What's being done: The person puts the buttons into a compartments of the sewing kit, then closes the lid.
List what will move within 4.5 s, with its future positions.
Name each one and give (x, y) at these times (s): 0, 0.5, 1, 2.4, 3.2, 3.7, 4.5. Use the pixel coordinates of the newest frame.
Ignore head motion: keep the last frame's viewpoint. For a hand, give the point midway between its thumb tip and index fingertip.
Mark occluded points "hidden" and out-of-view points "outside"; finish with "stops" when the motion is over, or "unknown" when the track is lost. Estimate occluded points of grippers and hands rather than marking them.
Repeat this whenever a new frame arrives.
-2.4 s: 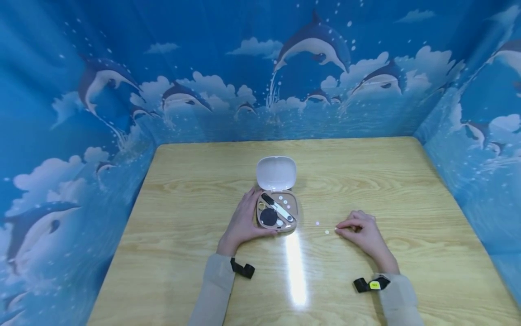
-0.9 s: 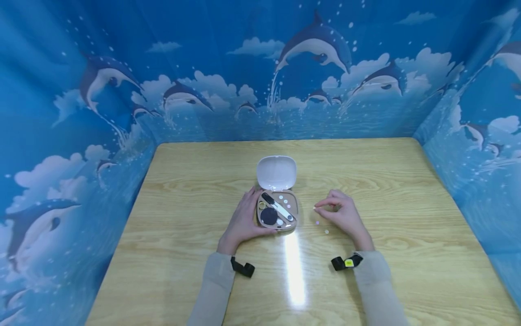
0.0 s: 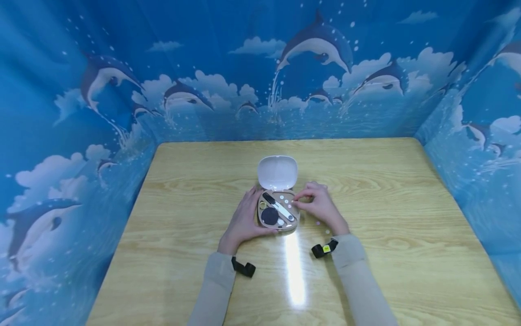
right hand: (293, 202) (291, 203) (292, 201) (329, 217) (329, 233) stops

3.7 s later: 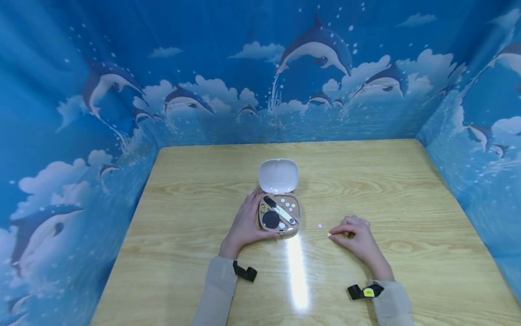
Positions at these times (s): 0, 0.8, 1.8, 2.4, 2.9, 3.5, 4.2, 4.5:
small pale yellow button: (329, 235) (329, 234) (328, 231) (325, 225) (318, 213) (303, 200) (289, 197) (287, 198)
right hand: (331, 237) (330, 237) (330, 234) (328, 228) (320, 215) (304, 201) (289, 199) (287, 199)

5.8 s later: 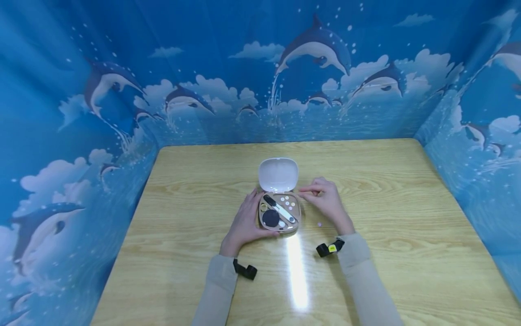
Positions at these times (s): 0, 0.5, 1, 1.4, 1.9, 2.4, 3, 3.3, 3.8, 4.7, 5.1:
small pale pink button: (320, 225) (320, 225) (320, 225) (320, 225) (319, 224) (319, 224) (319, 225) (319, 224) (320, 223) (315, 212) (309, 202)
right hand: (299, 193) (317, 201) (322, 219) (320, 225) (320, 225) (320, 226) (320, 226) (320, 226) (320, 225) (317, 213) (310, 203)

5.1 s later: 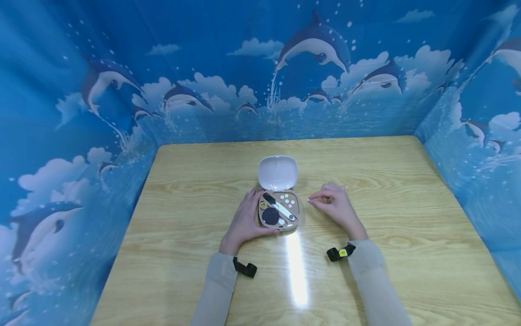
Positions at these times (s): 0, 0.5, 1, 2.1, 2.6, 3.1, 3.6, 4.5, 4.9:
small pale pink button: (309, 200) (293, 196) (291, 196) (291, 197) (291, 197) (291, 197) (291, 197) hidden hidden
right hand: (309, 202) (293, 197) (290, 199) (301, 175) (300, 169) (296, 168) (292, 177) (288, 195) (287, 205)

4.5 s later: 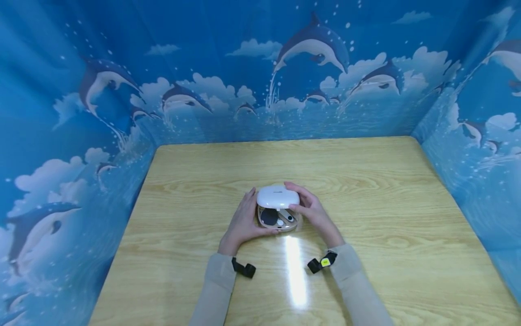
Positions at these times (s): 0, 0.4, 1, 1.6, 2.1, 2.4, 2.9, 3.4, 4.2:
white sewing kit case with hinged lid: (278, 208) (278, 209) (279, 209) (278, 209) (278, 208) (278, 208) (280, 205) (283, 199) (281, 193)
left hand: (269, 210) (270, 210) (269, 210) (269, 209) (270, 208) (270, 208) (269, 206) (269, 201) (265, 197)
right hand: (287, 196) (286, 205) (284, 212) (282, 213) (283, 210) (283, 209) (286, 205) (293, 197) (292, 194)

